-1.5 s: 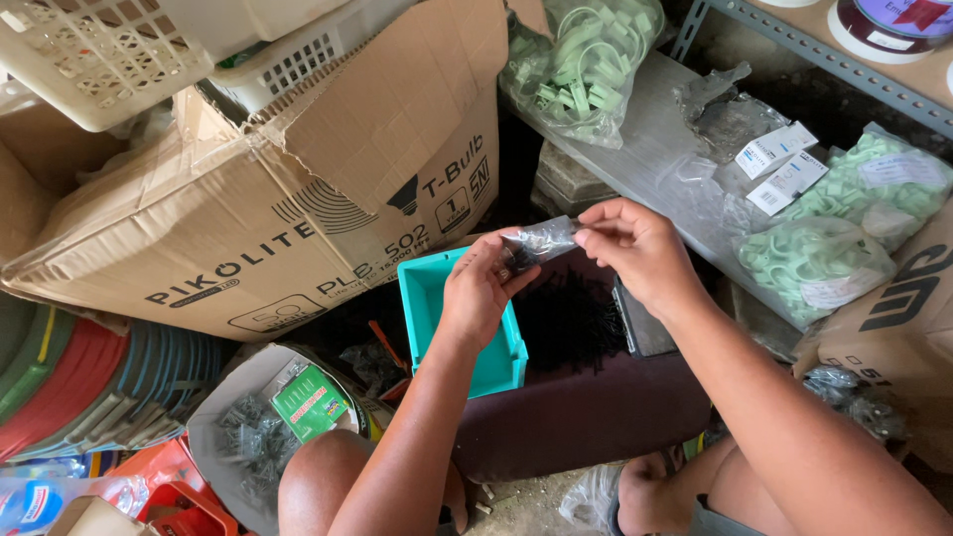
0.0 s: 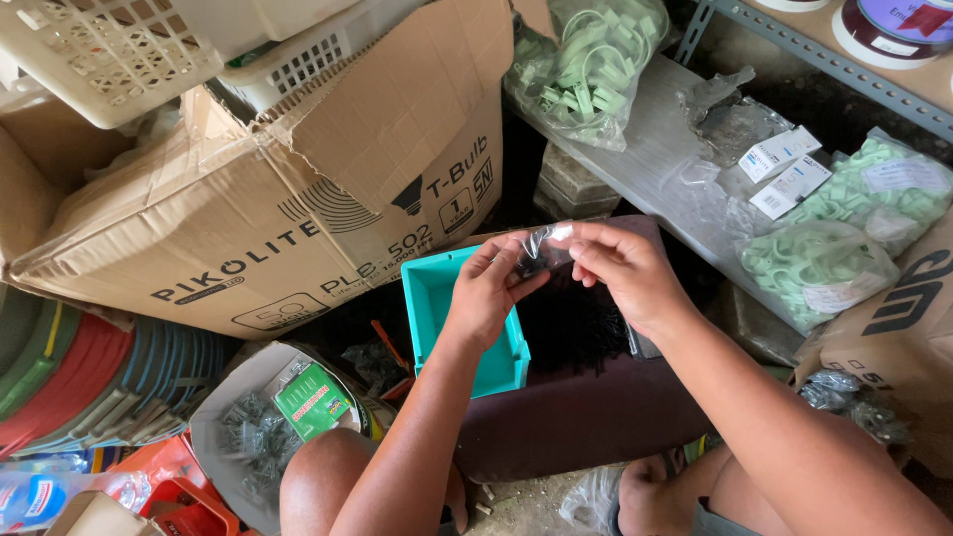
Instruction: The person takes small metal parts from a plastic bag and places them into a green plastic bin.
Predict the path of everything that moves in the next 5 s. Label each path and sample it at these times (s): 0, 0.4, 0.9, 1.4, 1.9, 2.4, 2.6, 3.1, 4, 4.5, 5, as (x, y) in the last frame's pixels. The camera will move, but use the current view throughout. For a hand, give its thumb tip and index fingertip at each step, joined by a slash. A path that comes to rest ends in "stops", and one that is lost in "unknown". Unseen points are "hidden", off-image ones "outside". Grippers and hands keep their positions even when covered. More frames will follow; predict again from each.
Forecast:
left hand: (515, 244)/(527, 234) (529, 249)/(533, 237) (518, 243)/(531, 233) (525, 250)/(537, 241) (510, 245)/(530, 235) (487, 236)/(508, 222) (487, 236)/(509, 222) (483, 235)/(505, 223) (485, 237)/(506, 225) (495, 242)/(516, 230) (500, 243)/(520, 233)
right hand: (571, 250)/(560, 226) (568, 255)/(561, 241) (557, 271)/(555, 242) (554, 275)/(546, 246) (568, 257)/(567, 250) (579, 254)/(578, 249) (567, 315)/(577, 324) (566, 338)/(577, 345) (589, 236)/(578, 226) (586, 230)/(591, 222) (591, 239)/(587, 228)

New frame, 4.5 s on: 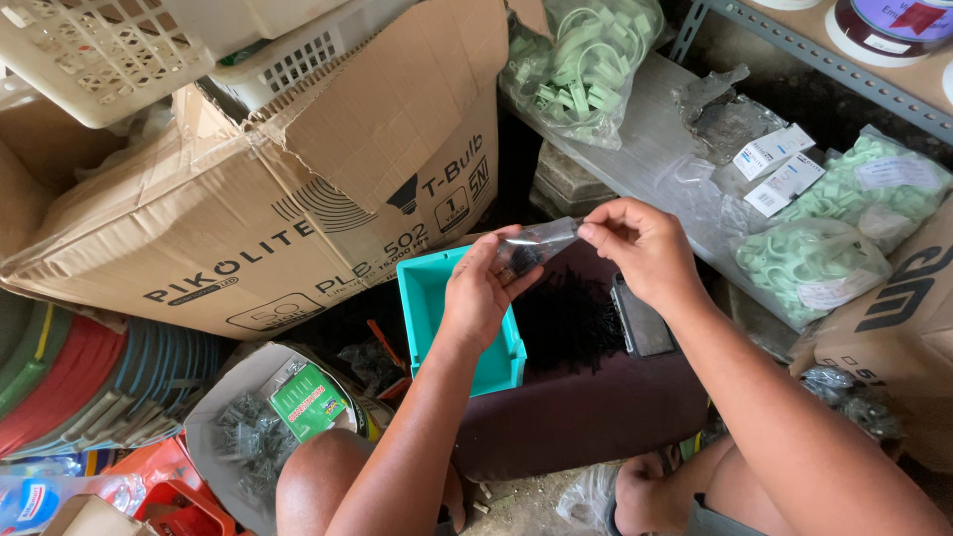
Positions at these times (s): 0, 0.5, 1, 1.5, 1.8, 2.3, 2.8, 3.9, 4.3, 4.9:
right hand: (583, 228)/(588, 220) (588, 237)/(584, 226) (590, 230)/(586, 220) (567, 235)/(557, 223) (569, 235)/(561, 223) (549, 263)/(542, 249) (593, 219)/(584, 213) (586, 309)/(562, 299) (584, 230)/(582, 220) (585, 224)/(574, 223)

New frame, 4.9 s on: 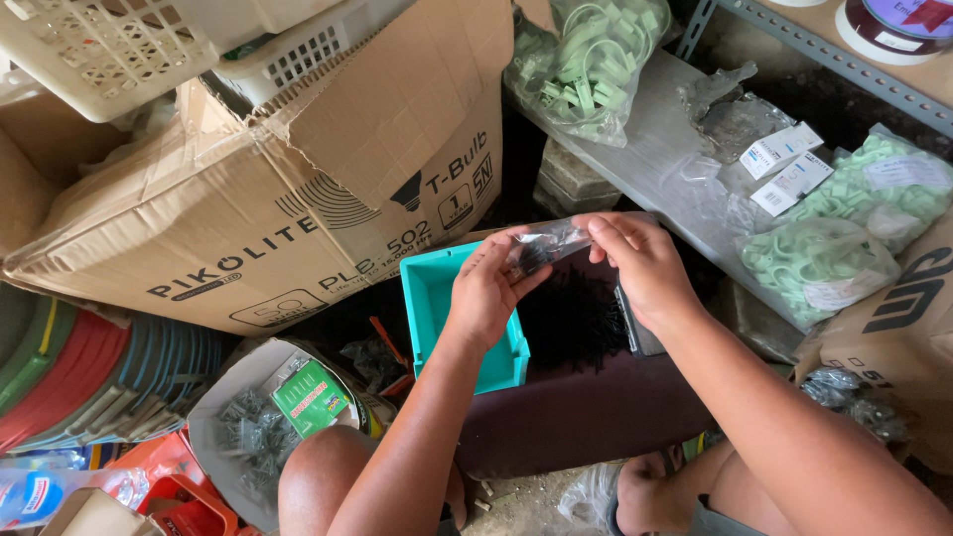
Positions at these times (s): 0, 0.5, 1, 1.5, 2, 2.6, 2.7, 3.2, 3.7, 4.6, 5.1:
small clear plastic bag of black screws: (543, 246) (543, 247) (540, 255) (539, 242) (535, 240) (529, 237) (527, 236) (527, 235) (530, 235) (541, 240) (543, 246)
left hand: (504, 241)/(522, 229) (509, 243)/(527, 231) (517, 246)/(533, 233) (500, 242)/(514, 231) (497, 238)/(512, 226) (490, 236)/(504, 225) (486, 234)/(501, 221) (487, 234)/(501, 222) (489, 236)/(504, 223) (501, 240)/(515, 227) (509, 243)/(522, 230)
right hand: (592, 222)/(581, 220) (589, 231)/(576, 225) (552, 263)/(544, 239) (589, 230)/(583, 225) (545, 323)/(542, 324) (561, 324)/(563, 338) (563, 329)/(574, 346) (589, 320)/(596, 338) (579, 277)/(569, 255) (597, 220)/(603, 206) (593, 225)/(580, 218)

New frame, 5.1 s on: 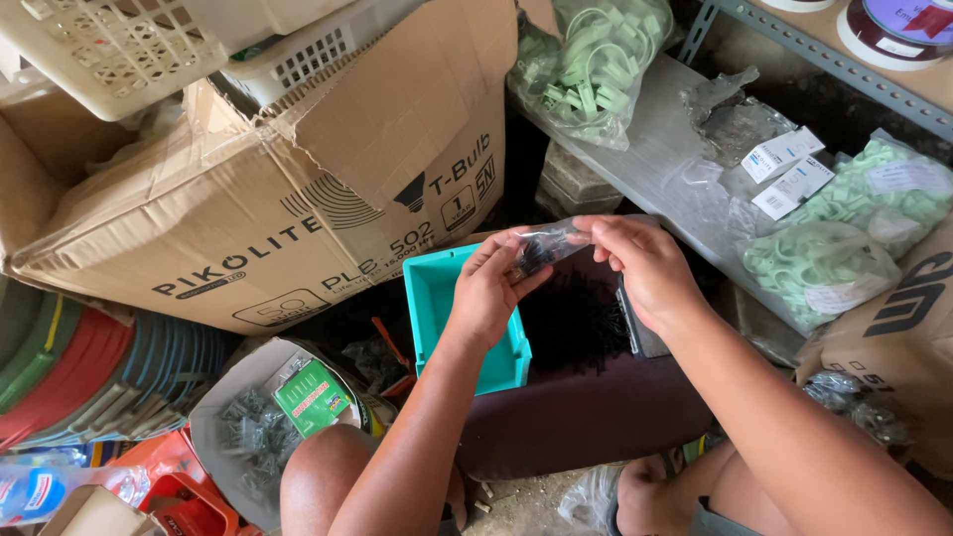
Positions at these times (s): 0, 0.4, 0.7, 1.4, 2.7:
small clear plastic bag of black screws: (545, 247) (546, 250) (544, 254) (572, 261) (559, 268)
left hand: (511, 244)/(524, 231) (518, 246)/(530, 235) (524, 247)/(533, 235) (565, 279)/(556, 256) (543, 265)/(543, 258)
right hand: (595, 227)/(582, 219) (584, 239)/(575, 229) (551, 268)/(545, 241) (578, 251)/(579, 227) (567, 258)/(559, 247)

